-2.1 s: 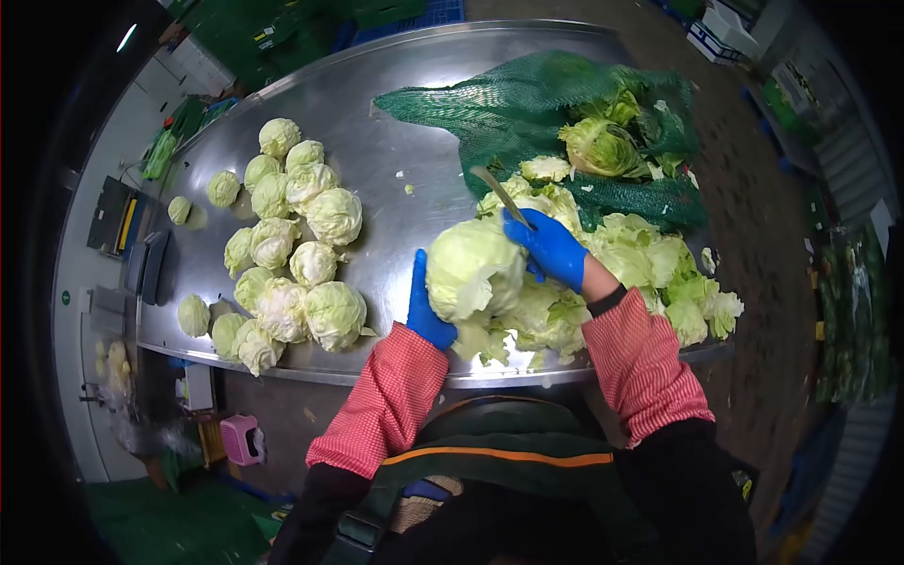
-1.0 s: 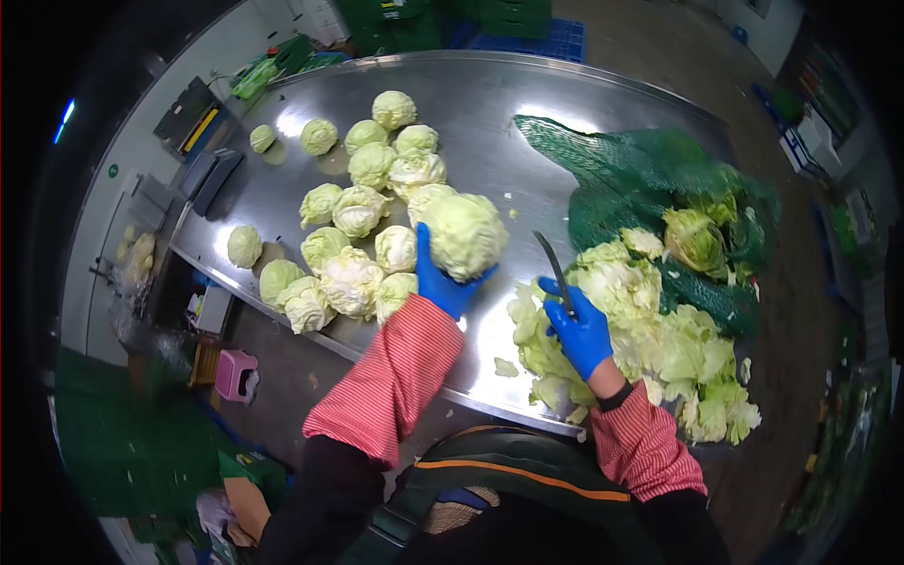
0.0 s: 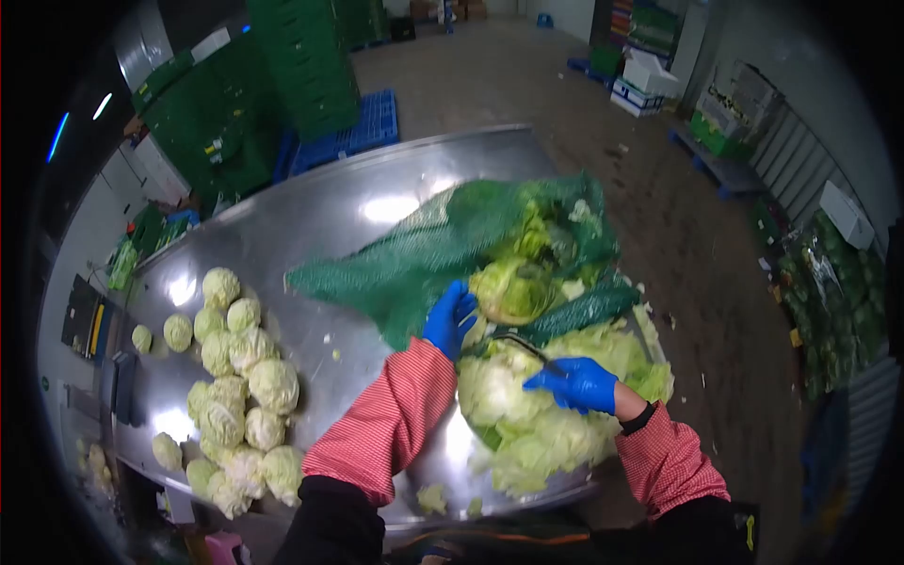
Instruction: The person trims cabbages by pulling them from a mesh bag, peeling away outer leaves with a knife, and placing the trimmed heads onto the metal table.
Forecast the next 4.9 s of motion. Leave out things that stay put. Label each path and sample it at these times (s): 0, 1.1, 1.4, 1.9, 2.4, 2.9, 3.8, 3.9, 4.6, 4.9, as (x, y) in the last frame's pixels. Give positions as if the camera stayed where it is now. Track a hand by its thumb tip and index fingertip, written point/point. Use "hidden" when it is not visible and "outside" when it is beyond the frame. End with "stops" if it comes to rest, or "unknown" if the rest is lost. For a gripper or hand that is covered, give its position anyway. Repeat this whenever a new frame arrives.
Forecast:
knife: (528, 349) (453, 444) (466, 428) hidden hidden hidden hidden hidden (483, 410) (447, 389)
yellowish cabbage: (511, 290) (408, 435) (422, 427) (444, 409) (459, 404) (424, 429) (428, 440) (430, 441) (450, 424) (449, 435)
left hand: (452, 283)/(466, 287) (411, 454)/(375, 404) (433, 457)/(383, 392) (463, 424)/(413, 371) (475, 417)/(428, 364) (412, 429)/(382, 397) (432, 462)/(393, 415) (429, 461)/(389, 415) (451, 445)/(418, 390) (452, 461)/(427, 401)
right hand: (535, 379)/(531, 373) (438, 425)/(438, 453) (471, 448)/(467, 427) (482, 427)/(488, 422) (494, 412)/(494, 407) (467, 435)/(469, 419) (441, 446)/(462, 416) (465, 434)/(480, 416) (494, 427)/(502, 431) (459, 410)/(467, 381)

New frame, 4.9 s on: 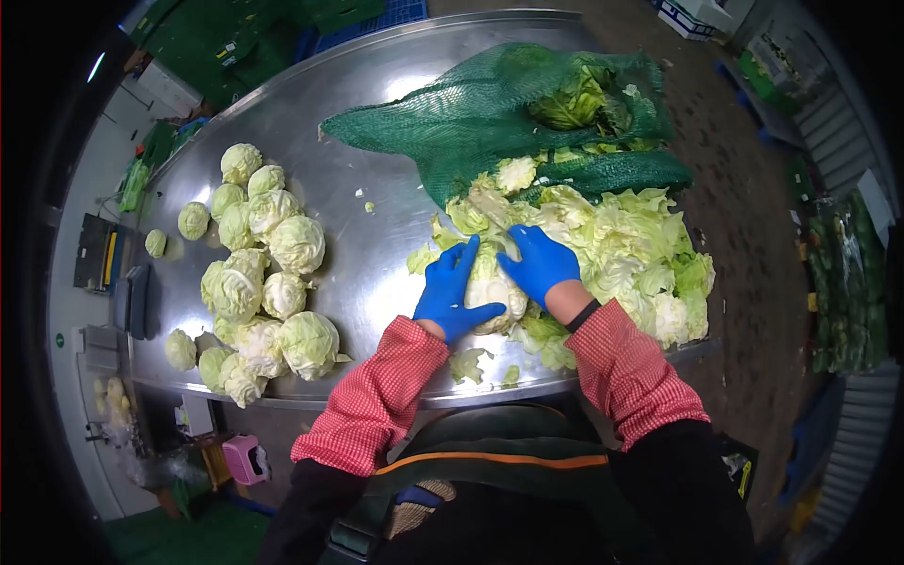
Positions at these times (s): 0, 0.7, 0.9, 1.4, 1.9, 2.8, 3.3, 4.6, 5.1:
knife: (497, 230) (504, 264) (505, 275) (569, 222) hidden hidden (511, 288) (467, 250) (481, 259)
yellowish cabbage: (493, 287) (476, 285) (492, 276) (510, 261) (481, 284) (469, 285) (494, 286) (467, 315) (454, 332)
left hand: (497, 313)/(475, 241) (488, 314)/(443, 248) (505, 296)/(455, 233) (522, 292)/(482, 220) (497, 306)/(438, 256) (477, 296)/(430, 257) (510, 303)/(461, 251) (478, 326)/(447, 272) (460, 362)/(431, 294)
right hand: (510, 253)/(519, 224) (502, 279)/(519, 251) (533, 306)/(537, 289) (570, 244)/(581, 236) (533, 250)/(553, 229) (522, 288)/(533, 261) (533, 325)/(535, 317) (477, 313)/(499, 257) (456, 305)/(481, 268)

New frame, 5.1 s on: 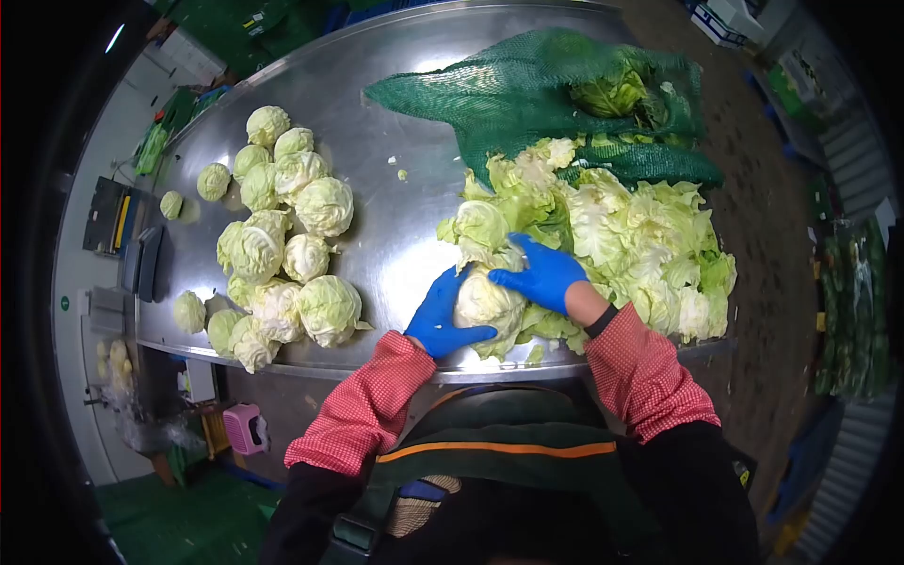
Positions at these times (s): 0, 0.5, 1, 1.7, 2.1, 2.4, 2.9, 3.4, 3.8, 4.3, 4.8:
knife: (522, 232) (533, 242) (509, 257) (503, 256) (500, 256) (519, 258) (547, 261) hidden hidden hidden (570, 207)
yellowish cabbage: (487, 304) (480, 295) (492, 294) (477, 287) (482, 285) (506, 283) (546, 262) (540, 274) (488, 271) (494, 264) (497, 276)
left hand: (491, 334)/(466, 263) (476, 308)/(458, 262) (496, 292)/(475, 250) (451, 255)/(442, 244) (443, 268)/(457, 289) (504, 320)/(482, 237) (552, 286)/(502, 220) (541, 306)/(509, 229) (481, 275)/(450, 238) (417, 236)/(472, 235) (428, 240)/(472, 237)
right hand: (494, 275)/(518, 242) (520, 261)/(538, 235) (511, 275)/(521, 255) (523, 283)/(533, 257) (500, 295)/(523, 253) (521, 266)/(533, 250) (565, 292)/(570, 292) (554, 261)/(572, 249) (565, 254)/(572, 239) (511, 271)/(533, 210) (559, 268)/(563, 252)

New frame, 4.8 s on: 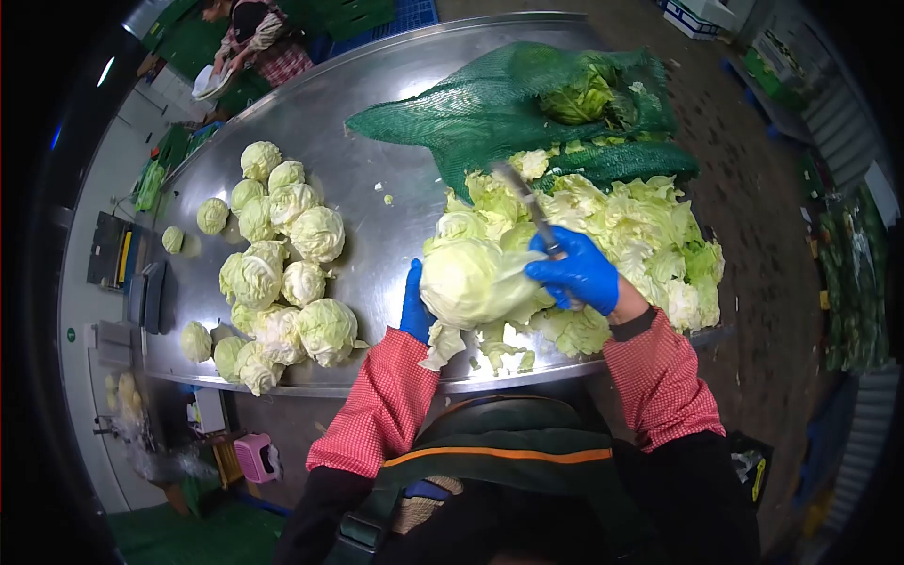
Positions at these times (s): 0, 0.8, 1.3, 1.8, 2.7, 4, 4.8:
knife: (534, 212) (542, 246) (457, 232) (447, 279) (623, 119) (512, 236) hidden
yellowish cabbage: (470, 282) (502, 239) (338, 263) (215, 303) (220, 280) stops
leafy green cabbage: (578, 95) (578, 95) (578, 95) (578, 95) (578, 95) (578, 95) (457, 263)
green mesh bag: (503, 110) (503, 110) (503, 110) (503, 110) (513, 95) (517, 113) (517, 113)
left hand: (410, 256)/(453, 251) (481, 299)/(461, 245) (301, 274)/(322, 256) (211, 292)/(192, 311) (558, 133)/(548, 125) (425, 255)/(388, 236) (463, 240)/(425, 209)
right hand: (529, 270)/(533, 255) (555, 227)/(523, 242) (465, 280)/(459, 268) (465, 310)/(460, 265) (619, 136)/(608, 139) (518, 270)/(512, 252) (498, 261)/(498, 255)

